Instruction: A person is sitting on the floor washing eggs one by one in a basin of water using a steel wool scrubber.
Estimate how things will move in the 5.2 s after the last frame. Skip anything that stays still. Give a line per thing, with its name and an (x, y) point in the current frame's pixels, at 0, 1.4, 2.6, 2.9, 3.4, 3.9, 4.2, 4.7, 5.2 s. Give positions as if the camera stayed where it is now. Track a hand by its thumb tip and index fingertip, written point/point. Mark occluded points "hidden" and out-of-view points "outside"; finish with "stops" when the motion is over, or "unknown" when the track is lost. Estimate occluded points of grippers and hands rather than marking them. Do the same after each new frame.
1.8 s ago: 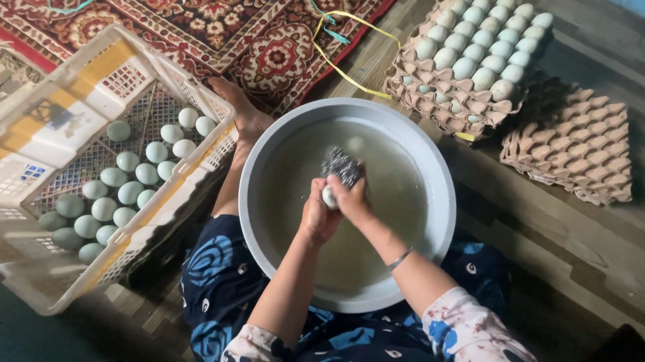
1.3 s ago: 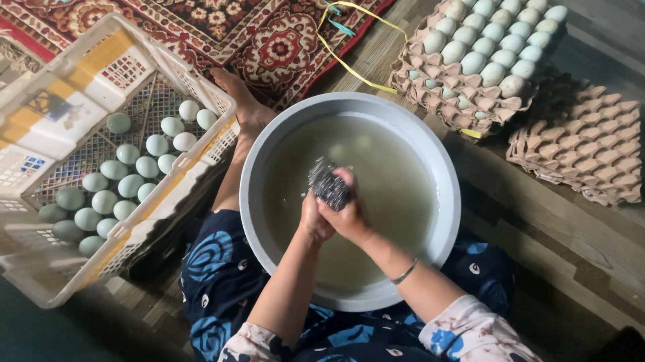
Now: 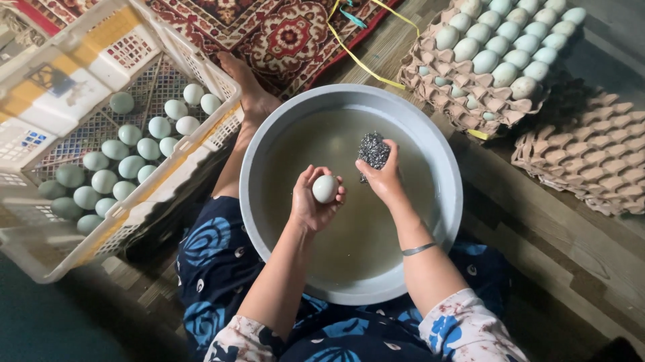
pale duck egg: (324, 188) (320, 173) (325, 171) (331, 178) (331, 178) (334, 177) (335, 176) stops
steel wool scrubber: (374, 152) hidden (346, 162) (347, 158) (344, 152) (338, 162) (344, 159) (353, 147) (341, 156)
left hand: (314, 166)/(328, 173) (315, 157)/(322, 166) (315, 157)/(330, 162) (327, 159)/(339, 168) (328, 160)/(339, 171) (323, 160)/(337, 170) stops
right hand: (357, 164)/(385, 143) (348, 182)/(332, 153) (338, 169)/(356, 153) (336, 164)/(360, 150) (335, 159)/(359, 144) (325, 174)/(353, 147) (329, 173)/(357, 150) (342, 149)/(358, 146) (327, 169)/(354, 145)

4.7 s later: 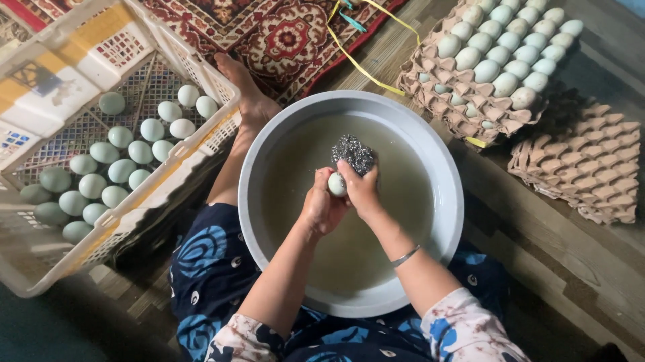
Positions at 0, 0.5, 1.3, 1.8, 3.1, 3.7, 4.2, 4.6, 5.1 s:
steel wool scrubber: (354, 156) (343, 165) (358, 153) (343, 164) (370, 148) (366, 160) stops
right hand: (343, 158)/(358, 155) (328, 178)/(355, 154) (344, 161)/(365, 147) (328, 176)/(355, 153) (352, 153)/(376, 143) (348, 174)/(376, 140) (364, 175)/(360, 176) (355, 184)/(355, 178) (363, 175)/(365, 172)

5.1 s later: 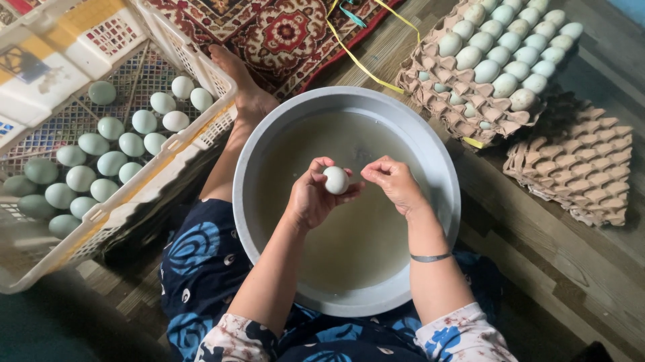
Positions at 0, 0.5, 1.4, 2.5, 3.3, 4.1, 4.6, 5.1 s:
pale duck egg: (336, 180) (328, 181) (317, 178) (319, 180) (318, 179) (325, 168) stops
left hand: (325, 177)/(330, 163) (317, 178)/(329, 154) (306, 174)/(320, 158) (308, 174)/(323, 160) (305, 174)/(321, 162) (316, 159)/(329, 165) stops
right hand: (361, 174)/(363, 170) (390, 176)/(393, 173) (466, 273)/(469, 270) (460, 352)/(484, 341) outside/(558, 291) (382, 182)/(392, 150) (368, 128)/(380, 142) (342, 169)/(381, 141)

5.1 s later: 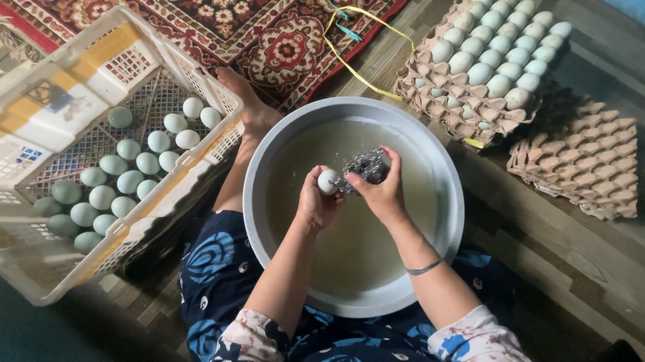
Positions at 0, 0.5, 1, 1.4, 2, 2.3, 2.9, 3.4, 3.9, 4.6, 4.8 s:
pale duck egg: (329, 181) (327, 181) (328, 182) (339, 190) (343, 192) (343, 191) (343, 192) (342, 193) (340, 194) (336, 185) (331, 184)
steel wool scrubber: (367, 168) (364, 175) (363, 165) (353, 168) (356, 163) (356, 160) (357, 158) (342, 170) (354, 162) (364, 165) (352, 171)
left hand: (320, 169)/(329, 171) (316, 170)/(329, 171) (315, 171)/(324, 176) (328, 176)/(335, 182) (331, 175)/(340, 182) (330, 176)/(339, 182) (334, 175)/(341, 182) (325, 167)/(335, 178) (337, 179)/(341, 185) (326, 169)/(342, 182) (326, 169)/(337, 173)
right hand: (344, 175)/(381, 147) (366, 199)/(376, 153) (352, 167)/(372, 156) (343, 174)/(364, 161) (351, 170)/(370, 157) (346, 167)/(364, 154) (343, 165)/(363, 152) (332, 184)/(356, 158) (340, 173)/(369, 155) (349, 173)/(368, 164) (335, 183)/(356, 163)

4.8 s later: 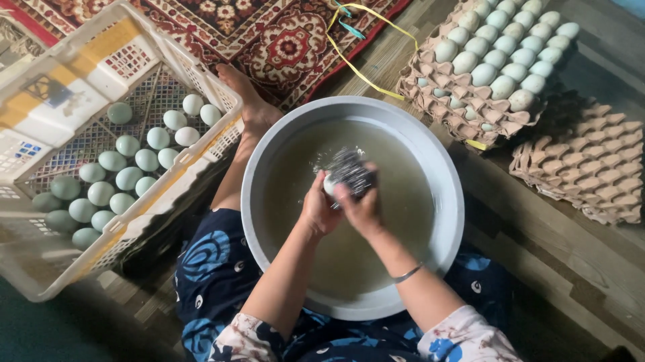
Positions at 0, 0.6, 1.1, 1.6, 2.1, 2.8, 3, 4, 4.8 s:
pale duck egg: (331, 185) (337, 188) (337, 188) (338, 188) (339, 188) (333, 193) (340, 194) (337, 185) (340, 187)
steel wool scrubber: (351, 173) (355, 166) (346, 170) (346, 173) (361, 159) (348, 164) (355, 156) (362, 167) (357, 158)
right hand: (334, 184)/(355, 165) (344, 175)/(363, 163) (335, 181)/(357, 163) (332, 184)/(356, 164) (348, 165)/(363, 157) (335, 170)/(343, 164) (340, 163)/(348, 159) (345, 183)/(368, 156) (346, 164)/(366, 156)

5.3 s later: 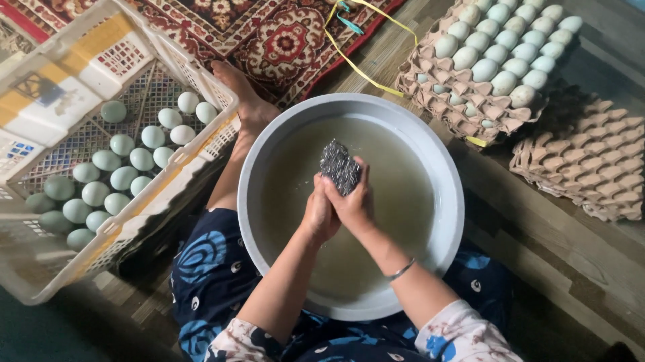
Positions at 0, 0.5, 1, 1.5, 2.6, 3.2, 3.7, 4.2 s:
steel wool scrubber: (340, 167) (353, 159) (351, 158) (334, 172) (347, 157) (338, 166) (358, 166) (335, 172)
right hand: (326, 179)/(355, 158) (341, 167)/(362, 156) (342, 163)/(359, 150) (322, 185)/(350, 159) (334, 167)/(353, 152) (327, 178)/(346, 160) (351, 165)/(371, 144) (323, 189)/(345, 162)

